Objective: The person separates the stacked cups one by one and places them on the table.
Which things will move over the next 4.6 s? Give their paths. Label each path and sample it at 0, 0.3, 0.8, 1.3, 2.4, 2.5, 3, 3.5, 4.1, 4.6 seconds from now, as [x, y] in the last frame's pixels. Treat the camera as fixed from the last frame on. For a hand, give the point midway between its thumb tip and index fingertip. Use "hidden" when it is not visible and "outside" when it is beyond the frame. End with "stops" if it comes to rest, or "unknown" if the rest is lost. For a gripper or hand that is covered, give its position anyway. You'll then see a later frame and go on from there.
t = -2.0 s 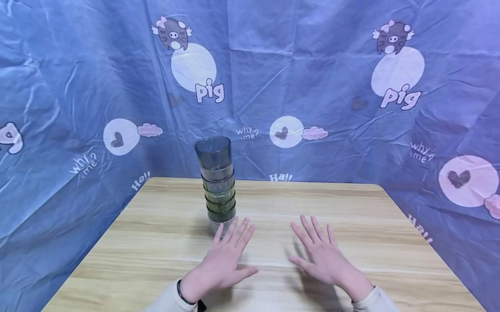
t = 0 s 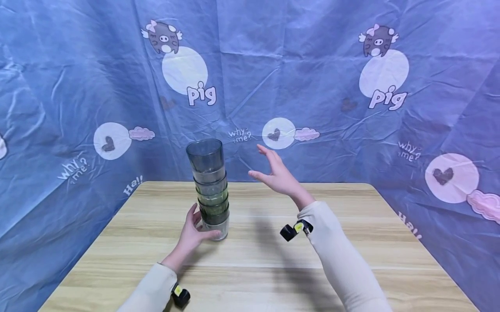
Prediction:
smoky gray cup: [205, 159] [205, 159] [205, 159] [206, 158] [207, 151] [207, 150] [213, 139] [223, 135] [251, 135] [274, 136]
right hand: [258, 158] [249, 148] [229, 142] [212, 149] [212, 144] [213, 142] [220, 131] [232, 127] [260, 127] [284, 129]

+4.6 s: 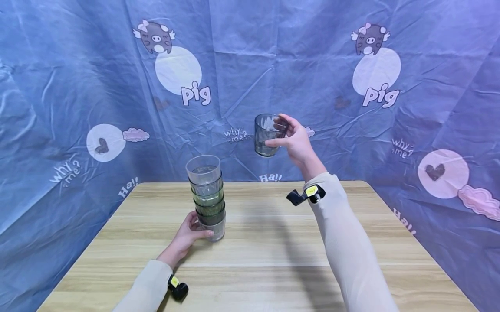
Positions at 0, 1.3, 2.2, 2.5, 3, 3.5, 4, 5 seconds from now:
smoky gray cup: [269, 135] [323, 153] [346, 187] [348, 196] [347, 200] stops
right hand: [278, 128] [334, 148] [358, 183] [357, 193] [359, 198] [359, 198] [359, 199] [371, 182]

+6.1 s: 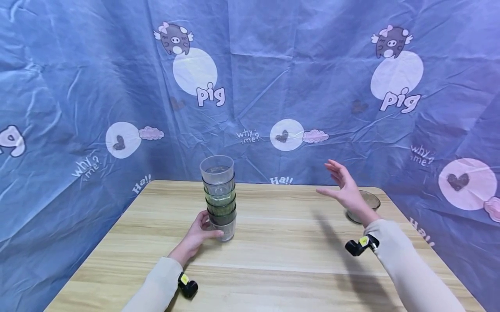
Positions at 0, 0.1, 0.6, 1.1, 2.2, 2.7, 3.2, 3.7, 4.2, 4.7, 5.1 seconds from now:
clear cup: [218, 173] [218, 173] [218, 173] [218, 173] [218, 173] [217, 173] [217, 173] [217, 171] [216, 167] [222, 158] [231, 152]
right hand: [330, 176] [324, 177] [295, 180] [272, 182] [232, 164] [228, 162] [223, 167] [224, 165] [223, 159] [230, 148] [240, 143]

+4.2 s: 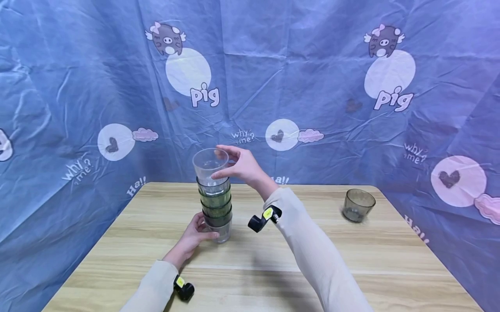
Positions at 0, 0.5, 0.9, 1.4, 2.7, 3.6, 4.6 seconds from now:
clear cup: [211, 168] [216, 159] [226, 153] [243, 155] [287, 183] [310, 198] [321, 204]
right hand: [218, 160] [224, 149] [235, 143] [253, 146] [297, 177] [322, 193] [334, 199]

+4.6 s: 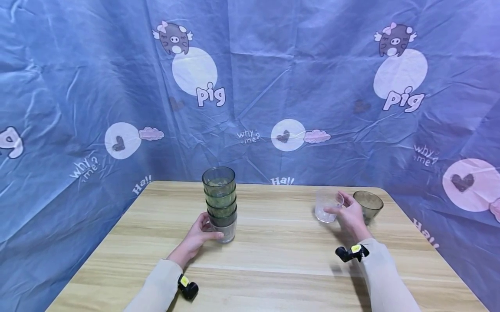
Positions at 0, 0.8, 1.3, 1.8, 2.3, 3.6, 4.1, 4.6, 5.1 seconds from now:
smoky gray cup: [220, 184] [220, 184] [220, 184] [220, 184] [220, 184] [219, 184] [219, 183] [218, 180] [222, 174]
right hand: [340, 201] [342, 201] [337, 183] [309, 173] [272, 172] [225, 181] [225, 180] [225, 176] [230, 168]

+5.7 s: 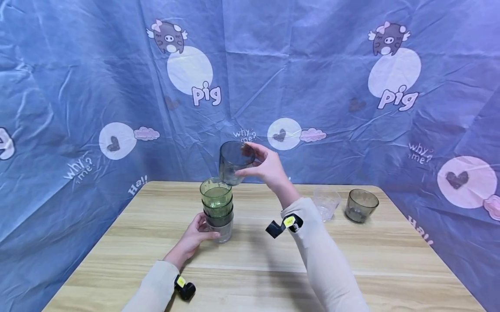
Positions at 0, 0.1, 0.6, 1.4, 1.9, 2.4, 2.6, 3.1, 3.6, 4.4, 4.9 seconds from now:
smoky gray cup: [235, 164] [241, 164] [259, 167] [280, 185] [288, 195] [290, 200] stops
right hand: [245, 158] [250, 158] [269, 162] [290, 181] [297, 191] [298, 198] [298, 200] [299, 200] [301, 198] [297, 183] [280, 176]

